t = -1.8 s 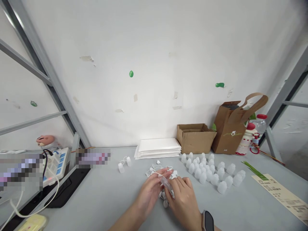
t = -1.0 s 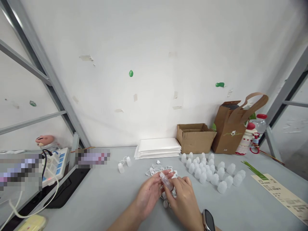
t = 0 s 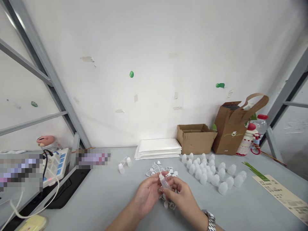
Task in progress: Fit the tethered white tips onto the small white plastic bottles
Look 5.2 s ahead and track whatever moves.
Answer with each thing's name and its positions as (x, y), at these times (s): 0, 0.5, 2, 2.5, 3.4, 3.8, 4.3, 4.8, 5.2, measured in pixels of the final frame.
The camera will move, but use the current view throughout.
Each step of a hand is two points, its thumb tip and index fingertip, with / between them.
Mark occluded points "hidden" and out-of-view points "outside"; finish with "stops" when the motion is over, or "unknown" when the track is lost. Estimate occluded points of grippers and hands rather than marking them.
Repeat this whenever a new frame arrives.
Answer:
small white plastic bottle: (165, 184) (165, 180) (170, 176) (167, 178) (168, 180) (168, 181) (167, 182) (167, 178) (165, 179)
tethered white tip: (161, 177) (161, 174) (166, 170) (163, 172) (162, 175) (162, 176) (162, 177) (161, 174) (162, 173)
left hand: (159, 178)/(167, 173) (159, 174)/(166, 171) (153, 174)/(155, 170) (156, 177)/(160, 174) (160, 173)/(159, 174) (160, 174)/(160, 175) (161, 175)/(162, 176) (161, 173)/(161, 174) (160, 173)/(162, 172)
right hand: (161, 186)/(167, 192) (163, 182)/(166, 190) (168, 177)/(170, 184) (165, 180)/(168, 185) (168, 183)/(169, 184) (171, 184)/(168, 183) (168, 184)/(166, 182) (167, 178)/(167, 178) (168, 175)/(167, 184)

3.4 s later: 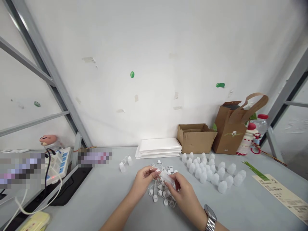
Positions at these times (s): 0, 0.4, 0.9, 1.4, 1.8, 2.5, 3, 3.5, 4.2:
left hand: (160, 171)/(159, 173) (160, 173)/(161, 174) (161, 173)/(163, 174) (161, 172)/(161, 172) (160, 172)/(162, 170) (159, 171)/(161, 172) (160, 174)/(162, 173) (164, 181)/(164, 182) (166, 182)/(165, 188)
right hand: (168, 182)/(169, 183) (171, 183)/(168, 181) (168, 183)/(166, 181) (167, 177)/(167, 177) (168, 174)/(167, 182) (166, 176)/(168, 186) (167, 176)/(167, 189) (171, 171)/(170, 189) (175, 169)/(177, 184)

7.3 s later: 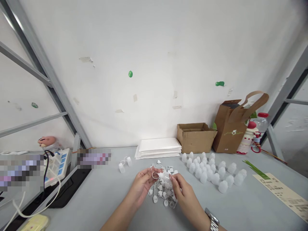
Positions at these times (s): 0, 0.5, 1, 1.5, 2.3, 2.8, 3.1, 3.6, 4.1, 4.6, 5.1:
small white plastic bottle: (166, 177) (166, 177) (166, 179) (166, 176) (166, 178) (166, 178) (166, 178) (157, 177) (109, 176) (117, 166) (118, 164)
tethered white tip: (160, 175) (161, 175) (160, 176) (160, 174) (160, 175) (160, 176) (160, 176) (154, 176) (109, 173) (116, 162) (118, 160)
left hand: (154, 169)/(158, 170) (155, 169)/(158, 171) (158, 170)/(162, 172) (151, 167)/(152, 167) (154, 169)/(157, 169) (157, 170)/(159, 171) (156, 169)/(160, 170) (164, 179)/(164, 175) (112, 178)/(110, 178) (117, 168)/(118, 165) (89, 183)/(73, 176)
right hand: (172, 177)/(171, 187) (172, 177)/(171, 187) (171, 178)/(170, 187) (172, 177)/(171, 187) (171, 178)/(170, 187) (170, 179)/(169, 187) (170, 177)/(170, 188) (171, 177)/(167, 186) (169, 182)/(163, 179) (168, 182)/(163, 178) (167, 186)/(162, 181)

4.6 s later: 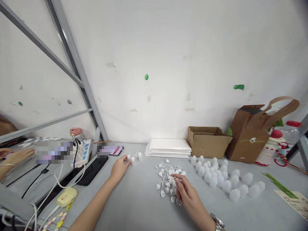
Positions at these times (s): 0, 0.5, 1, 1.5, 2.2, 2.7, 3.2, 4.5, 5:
small white plastic bottle: (201, 171) (201, 171) (201, 171) (201, 171) (201, 171) (200, 171) (190, 175) (181, 177) (173, 178)
tethered white tip: hidden hidden hidden hidden hidden hidden (162, 178) (163, 171) (166, 171)
left hand: (130, 160)/(130, 158) (107, 170)/(95, 162) (100, 172)/(91, 160) (102, 168)/(96, 158) (158, 157)/(158, 154) (158, 165)/(158, 169) (166, 179)/(162, 183) (164, 168)/(165, 169) (165, 167)/(165, 170)
right hand: (176, 179)/(171, 175) (175, 182)/(170, 178) (175, 182)/(170, 178) (174, 183)/(169, 178) (200, 162)/(202, 163) (202, 167)/(204, 169) (190, 168)/(193, 172) (181, 178)/(177, 167) (175, 184)/(171, 172)

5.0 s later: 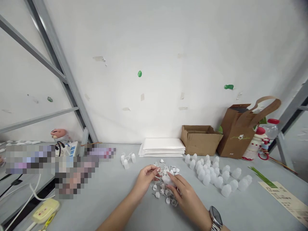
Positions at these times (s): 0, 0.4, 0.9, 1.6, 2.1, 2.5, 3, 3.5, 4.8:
tethered white tip: (161, 173) (163, 174) (164, 174) (165, 173) (165, 175) stops
left hand: (160, 169)/(160, 171) (163, 171)/(162, 173) (165, 173)/(163, 172) (166, 172)/(166, 169) (167, 174)/(169, 173) (167, 175)/(171, 170) (167, 177)/(172, 171) (166, 177)/(172, 174) (170, 181)/(169, 176)
right hand: (171, 185)/(166, 173) (171, 185)/(166, 174) (170, 184)/(167, 176) (169, 185)/(166, 176) (169, 185)/(167, 179) (171, 183)/(172, 183) (172, 184)/(172, 186) (169, 185)/(174, 190) (165, 188)/(166, 189)

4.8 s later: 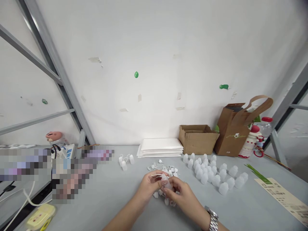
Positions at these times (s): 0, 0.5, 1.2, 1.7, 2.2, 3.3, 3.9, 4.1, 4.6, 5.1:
small white plastic bottle: (166, 184) (168, 182) (169, 183) (169, 183) (169, 184) (170, 184) (170, 184) (170, 184) (170, 180) (171, 178)
tethered white tip: (164, 178) (164, 176) (164, 176) (164, 177) (165, 178) (165, 178) (165, 178) (165, 177) (167, 173) (168, 171)
left hand: (168, 181)/(167, 176) (165, 177)/(169, 170) (163, 179)/(170, 170) (164, 178)/(171, 171) (163, 179)/(171, 172) (165, 186)/(172, 173) (165, 179)/(172, 172) (165, 180)/(172, 172) (161, 177)/(165, 166) (155, 188)/(152, 180)
right hand: (163, 188)/(165, 189) (166, 184)/(172, 188) (168, 184)/(173, 190) (169, 183)/(173, 189) (170, 185)/(173, 190) (170, 185)/(173, 190) (170, 184)/(173, 190) (169, 184)/(173, 190) (168, 183)/(176, 188) (170, 182)/(177, 186)

